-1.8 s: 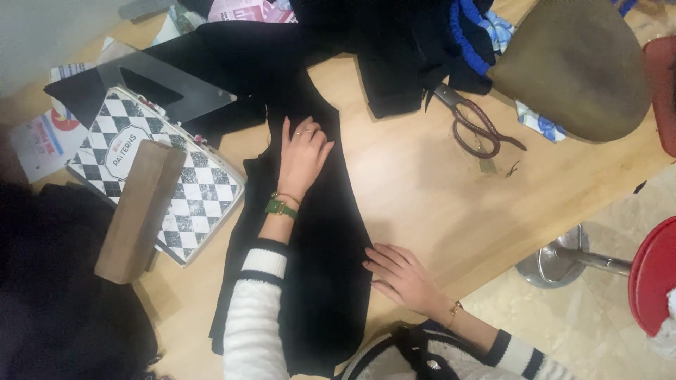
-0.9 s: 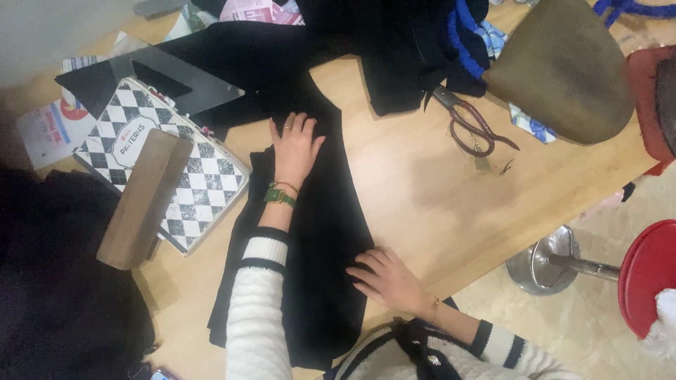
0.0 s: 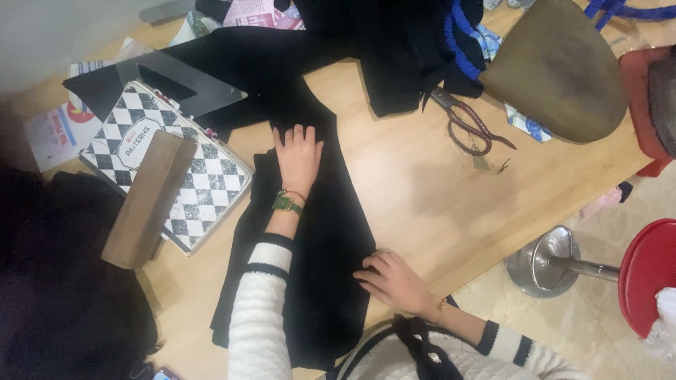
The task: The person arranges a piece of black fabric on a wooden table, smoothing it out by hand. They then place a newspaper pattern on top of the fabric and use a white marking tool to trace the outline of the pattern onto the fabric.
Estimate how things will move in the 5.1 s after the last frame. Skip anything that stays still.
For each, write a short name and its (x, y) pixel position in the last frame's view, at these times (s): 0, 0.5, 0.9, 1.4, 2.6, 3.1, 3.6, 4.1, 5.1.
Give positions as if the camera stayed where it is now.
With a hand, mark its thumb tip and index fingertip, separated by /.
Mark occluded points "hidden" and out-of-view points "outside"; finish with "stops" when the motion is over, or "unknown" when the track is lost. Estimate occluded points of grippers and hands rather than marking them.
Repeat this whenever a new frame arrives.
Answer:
cut black fabric panel: (311, 234) (313, 235) (311, 236) (309, 233) (313, 231) (298, 235) (299, 230) stops
left hand: (320, 141)/(310, 131) (323, 146)/(315, 140) (319, 156)/(319, 147) (320, 155)/(317, 151) (334, 146)/(327, 128) (373, 262)/(363, 250) (371, 257)/(369, 248) (371, 258)/(368, 251) (376, 263)/(371, 247)
right hand: (362, 283)/(355, 275) (360, 282)/(355, 273) (361, 281)/(355, 273) (360, 279)/(355, 272) (399, 283)/(392, 275) (401, 284)/(394, 277) (399, 280)/(391, 275) (398, 281)/(392, 276) (382, 275)/(378, 253)

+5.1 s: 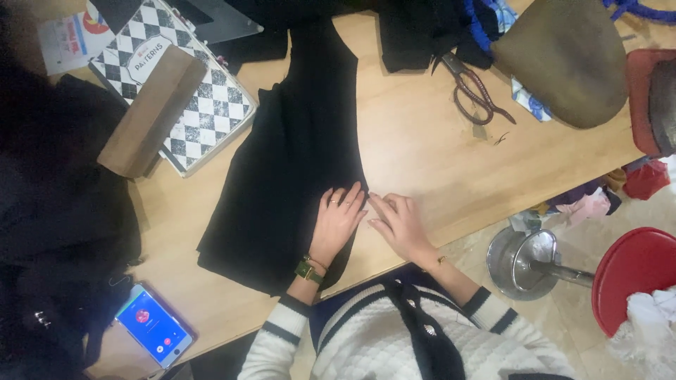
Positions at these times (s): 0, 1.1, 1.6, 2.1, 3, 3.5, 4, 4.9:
cut black fabric panel: (293, 169) (293, 169) (293, 169) (293, 169) (299, 178) (291, 184) (286, 187) (282, 188)
left hand: (365, 208)/(363, 193) (374, 218)/(370, 188) (372, 221)/(370, 189) (367, 219)/(365, 190) (382, 220)/(372, 190) (356, 247)/(353, 213) (355, 226)/(351, 209) (376, 113)/(372, 102)
right hand: (370, 219)/(370, 198) (391, 218)/(385, 204) (440, 192)/(436, 179) (495, 167)/(491, 158) (359, 119)/(354, 105) (353, 117)/(348, 99) (400, 77)/(403, 69) (411, 72)/(415, 64)

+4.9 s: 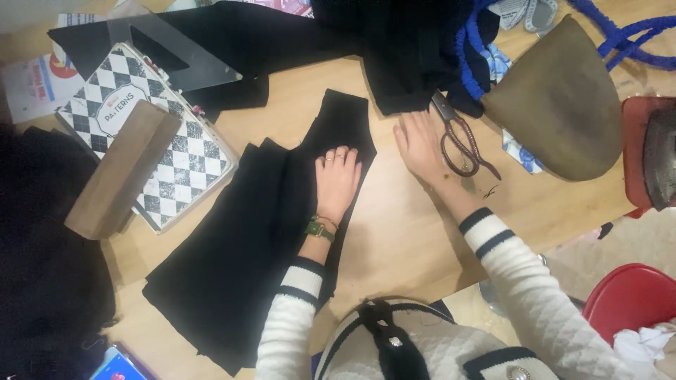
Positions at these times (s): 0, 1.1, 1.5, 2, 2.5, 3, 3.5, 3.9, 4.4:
cut black fabric panel: (264, 232) (269, 233) (289, 230) (311, 223) stops
translucent triangular ruler: (174, 53) (174, 53) (174, 53) (174, 53) (174, 53) (174, 53) (166, 52) (177, 43) (119, 69)
long wooden block: (122, 170) (122, 170) (122, 170) (122, 170) (122, 170) (127, 173) (136, 173) (129, 176) (128, 173)
left hand: (360, 163)/(356, 152) (307, 257)/(280, 234) (310, 268)/(288, 241) (304, 271)/(282, 244) (192, 159)/(153, 131) (182, 123)/(131, 107) (192, 130)/(148, 113) (205, 123)/(179, 105) (227, 125)/(217, 120)
right hand: (396, 125)/(400, 114) (341, 164)/(334, 144) (375, 180)/(372, 158) (406, 192)/(410, 167) (311, 84)/(313, 58) (289, 9)/outside (209, 50)/(209, 33) (212, 47)/(224, 47) (175, 64)/(176, 60)

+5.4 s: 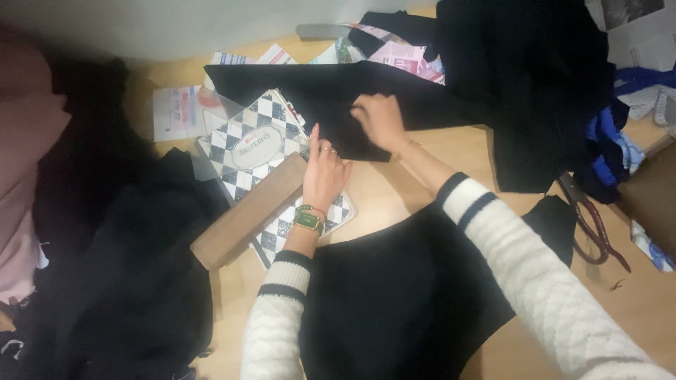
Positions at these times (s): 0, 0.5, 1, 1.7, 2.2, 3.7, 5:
curved pink newspaper pattern: (378, 34) (378, 34) (378, 34) (378, 34) (378, 34) (416, 59) (406, 48)
long black fabric remnant: (354, 100) (412, 93) (480, 85) (495, 80) (525, 66) (549, 86) (549, 86)
left hand: (353, 164)/(331, 163) (353, 164)/(331, 163) (353, 164)/(337, 165) (353, 179)/(352, 186) stops

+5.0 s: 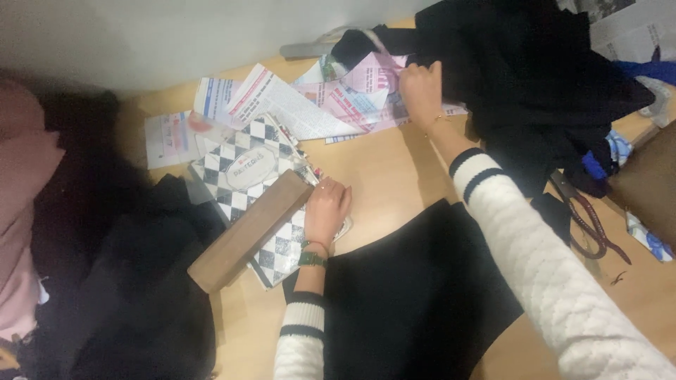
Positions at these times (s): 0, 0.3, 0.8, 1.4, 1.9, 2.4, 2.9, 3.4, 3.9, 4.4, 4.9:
curved pink newspaper pattern: (389, 58) (364, 91) (487, 293) (517, 310) (516, 293) (510, 275) (511, 292) (512, 299) (501, 299) (489, 311) (490, 307)
small white tailor's chalk: hidden hidden hidden hidden (550, 263) (556, 255) (561, 291) (507, 324) (504, 314) (482, 336) (484, 334)
left hand: (347, 188)/(344, 195) (348, 189)/(342, 197) (419, 268)/(423, 247) outside/(448, 372) (473, 370)/(460, 359) (467, 372)/(471, 356) outside/(454, 374) (419, 364)/(431, 351) outside (326, 374)/(317, 379) outside/(298, 378)
right hand: (402, 82)/(402, 81) (385, 116)/(384, 110) (519, 302)/(509, 294) (544, 289)/(544, 278) (536, 264)/(543, 253) (540, 253)/(547, 245) (544, 283)/(560, 269) (494, 323)/(498, 311) (492, 316)/(501, 305) (474, 336)/(477, 326) (476, 334)/(479, 325)

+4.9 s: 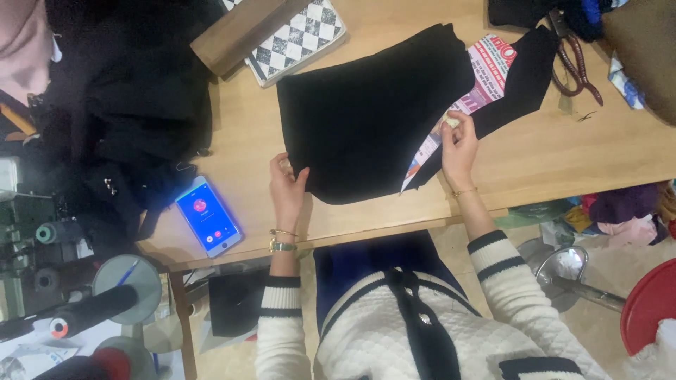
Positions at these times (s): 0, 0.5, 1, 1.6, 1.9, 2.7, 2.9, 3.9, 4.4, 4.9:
left hand: (305, 168)/(285, 154) (304, 175)/(285, 157) (438, 206)/(444, 190) (598, 187)/(602, 155) (620, 148)/(619, 119) (626, 121)/(616, 87) (620, 123)/(618, 87) (619, 124)/(609, 95) (627, 131)/(618, 99) (549, 225)/(543, 214)
right hand: (445, 123)/(449, 112) (448, 122)/(453, 110) (481, 135)/(485, 122) outside outside outside outside outside unknown

